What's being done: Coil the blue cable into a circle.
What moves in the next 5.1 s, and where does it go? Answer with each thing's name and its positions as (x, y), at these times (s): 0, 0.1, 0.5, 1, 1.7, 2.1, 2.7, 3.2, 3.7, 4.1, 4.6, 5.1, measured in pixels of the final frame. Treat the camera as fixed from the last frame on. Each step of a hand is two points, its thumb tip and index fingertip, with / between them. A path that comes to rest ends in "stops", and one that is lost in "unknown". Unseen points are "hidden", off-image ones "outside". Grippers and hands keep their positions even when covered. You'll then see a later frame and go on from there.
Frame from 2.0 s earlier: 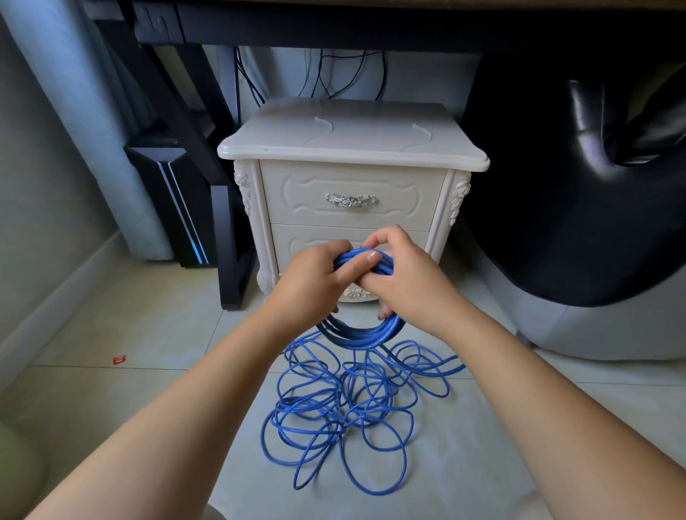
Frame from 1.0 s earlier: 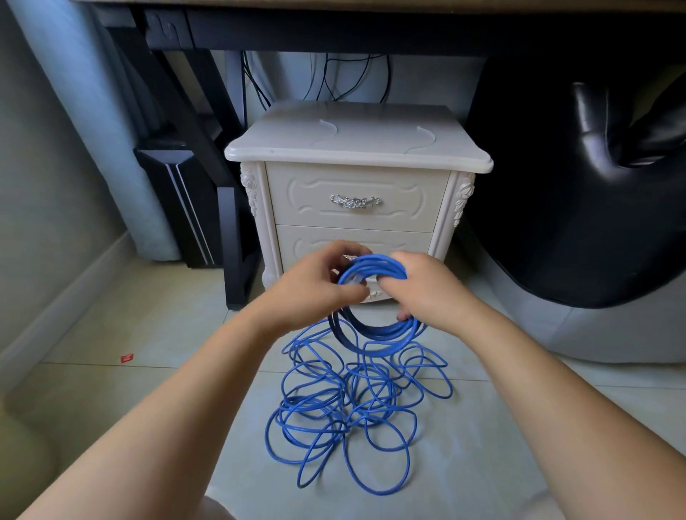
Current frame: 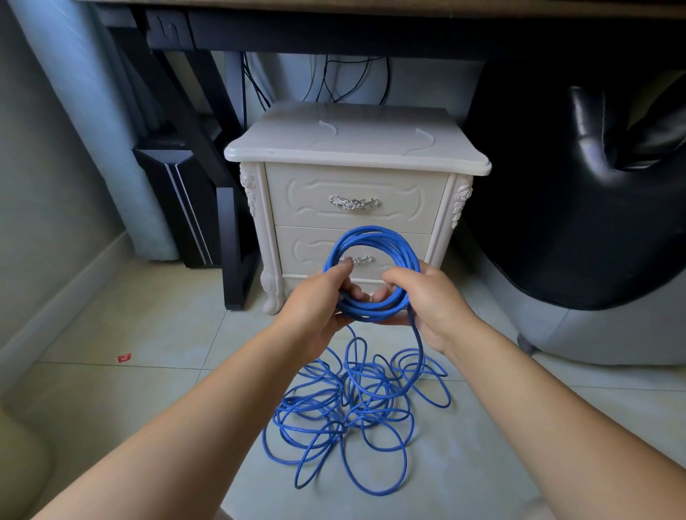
blue cable: (372, 311) (375, 312) (367, 337) (350, 309) (351, 306) (364, 321) (363, 338) (340, 308) (351, 310) (354, 312) (357, 301) (358, 354)
left hand: (352, 262)/(353, 283) (360, 265)/(361, 281) (380, 265)/(365, 281) (325, 222)/(332, 250) (314, 231)/(324, 268) (359, 250)/(359, 257) (376, 261)/(374, 278) (328, 219)/(322, 262) (328, 222)/(325, 266) (326, 223)/(330, 262) (326, 228)/(333, 257) (377, 268)/(372, 280)
right hand: (381, 277)/(381, 274) (387, 281)/(384, 274) (390, 293)/(373, 287) (359, 277)/(363, 288) (366, 241)/(363, 257) (367, 255)/(372, 261) (360, 277)/(361, 273) (363, 291)/(351, 252) (366, 274)/(367, 267) (364, 278)/(365, 272) (384, 243)/(379, 244) (367, 288)/(355, 236)

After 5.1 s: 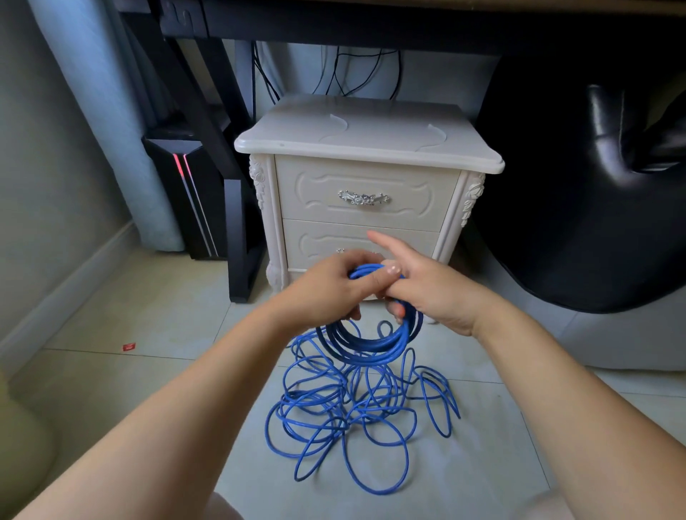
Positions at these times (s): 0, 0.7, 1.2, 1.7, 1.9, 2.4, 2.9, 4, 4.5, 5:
blue cable: (368, 350) (371, 313) (371, 334) (360, 297) (374, 308) (372, 330) (377, 324) (370, 346) (377, 339) (366, 326)
left hand: (390, 264)/(384, 276) (335, 217)/(352, 255) (390, 255)/(378, 267) (338, 204)/(340, 239) (345, 220)/(352, 258) (372, 229)/(377, 263) (370, 252)/(368, 263) (380, 229)/(370, 277) (399, 241)/(389, 269) (365, 228)/(346, 258)
right hand: (379, 284)/(367, 231) (375, 264)/(379, 271) (382, 265)/(376, 275) (363, 269)/(371, 272) (373, 277)/(385, 276) (399, 284)/(403, 282) (378, 258)/(387, 263) (385, 298)/(380, 286) (374, 271)/(392, 271) (405, 281)/(378, 250)

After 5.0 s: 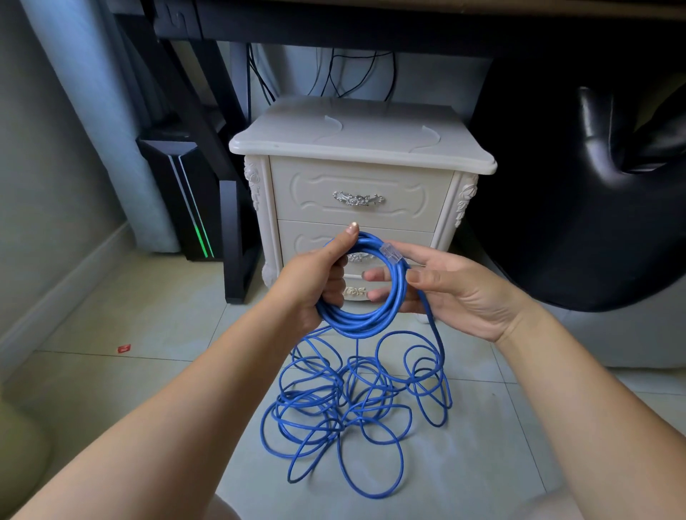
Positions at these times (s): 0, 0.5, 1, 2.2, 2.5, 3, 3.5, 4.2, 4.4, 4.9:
blue cable: (359, 325) (362, 324) (371, 322) (373, 324) (372, 325) (381, 308) (374, 331) (376, 309) (384, 311) (373, 332)
left hand: (358, 228)/(340, 258) (362, 231)/(339, 261) (374, 243)/(371, 256) (374, 284)/(373, 262) (366, 259)/(365, 261) (371, 255)/(371, 270) (361, 269)/(377, 264) (359, 261)/(363, 268) (379, 272)/(374, 272) (367, 272)/(374, 260)
right hand: (397, 281)/(371, 249) (383, 274)/(378, 266) (389, 256)/(403, 235) (381, 262)/(379, 260) (382, 269)/(381, 256) (393, 247)/(399, 256) (380, 270)/(387, 273) (386, 264)/(395, 261) (399, 260)/(400, 258) (385, 275)/(371, 267)

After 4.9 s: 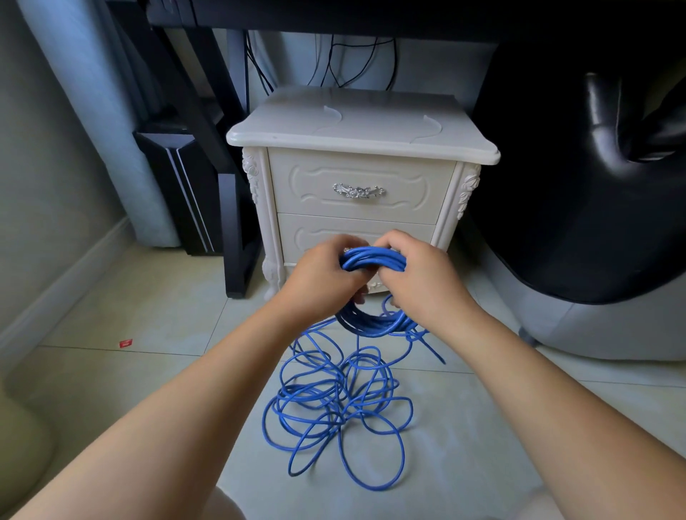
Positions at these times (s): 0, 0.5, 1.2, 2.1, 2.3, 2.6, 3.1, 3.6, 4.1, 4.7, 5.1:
blue cable: (373, 326) (363, 293) (381, 307) (356, 297) (371, 304) (374, 322) (368, 308) (382, 305) (376, 322) (370, 299) (397, 287)
left hand: (367, 264)/(373, 253) (334, 237)/(343, 241) (378, 266)/(364, 231) (337, 237)/(337, 250) (356, 251)/(361, 273) (365, 265)/(356, 220) (344, 248)/(356, 247) (378, 258)/(374, 263) (372, 277)/(376, 229) (351, 231)/(351, 249) (375, 224)/(377, 260)
right hand: (385, 268)/(371, 260) (364, 266)/(370, 265) (401, 261)/(395, 265) (360, 269)/(365, 272) (380, 260)/(380, 261) (390, 276)/(382, 274) (374, 269)/(380, 264) (399, 273)/(398, 260) (395, 273)/(386, 271) (371, 253)/(381, 256) (412, 264)/(417, 246)

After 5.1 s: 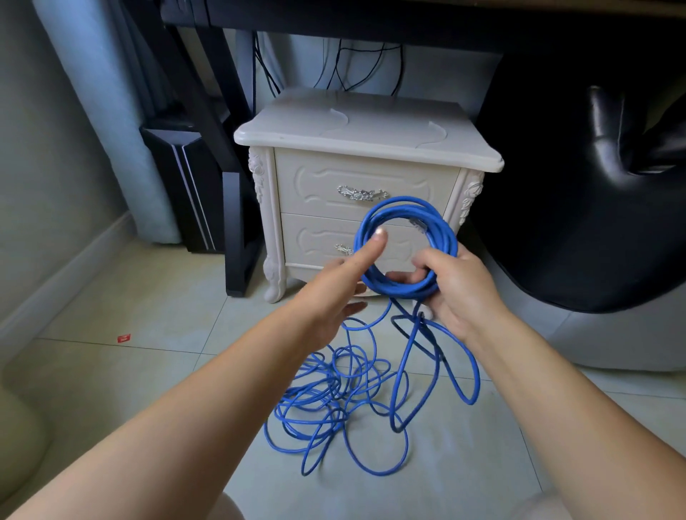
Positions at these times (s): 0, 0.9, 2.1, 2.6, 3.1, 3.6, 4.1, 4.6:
blue cable: (401, 289) (417, 300) (363, 319) (362, 313) (397, 284) (419, 299) (375, 328) (358, 320)
left hand: (383, 227)/(381, 263) (369, 256)/(388, 246) (366, 237)/(361, 250) (368, 223)/(367, 237) (373, 321)/(387, 292) (367, 250)/(357, 246) (384, 267)/(367, 265) (364, 251)/(364, 253)
right hand: (416, 267)/(422, 249) (437, 284)/(432, 259) (375, 264)/(386, 251) (382, 234)/(368, 243) (410, 242)/(415, 239) (440, 261)/(440, 262) (387, 279)/(383, 267) (382, 263)/(384, 261)

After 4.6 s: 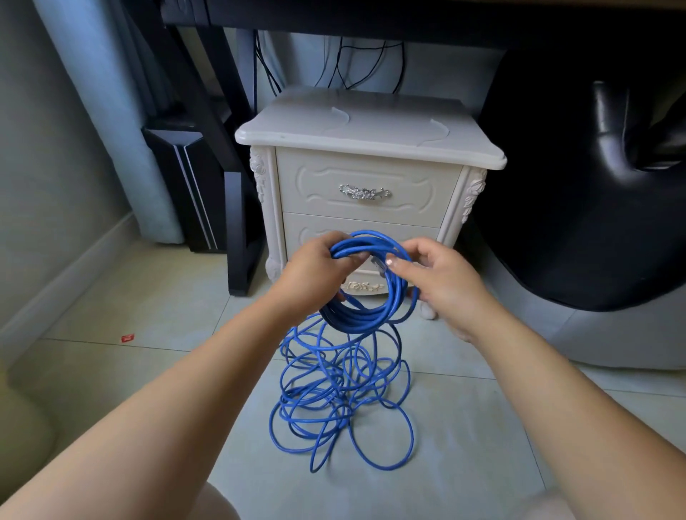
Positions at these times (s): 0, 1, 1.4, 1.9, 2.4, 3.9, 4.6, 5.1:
blue cable: (359, 319) (362, 303) (372, 315) (367, 315) (378, 308) (373, 316) (367, 331) (361, 306)
left hand: (365, 250)/(365, 252) (346, 233)/(349, 240) (366, 277)/(379, 224) (350, 241)/(351, 244) (369, 252)/(365, 257) (377, 272)/(373, 238) (354, 255)/(368, 249) (331, 252)/(345, 240)
right hand: (384, 261)/(385, 260) (373, 259)/(378, 255) (387, 271)/(392, 265) (371, 276)/(393, 267) (399, 262)/(396, 254) (404, 270)/(393, 266) (367, 258)/(368, 260) (368, 261)/(380, 254)

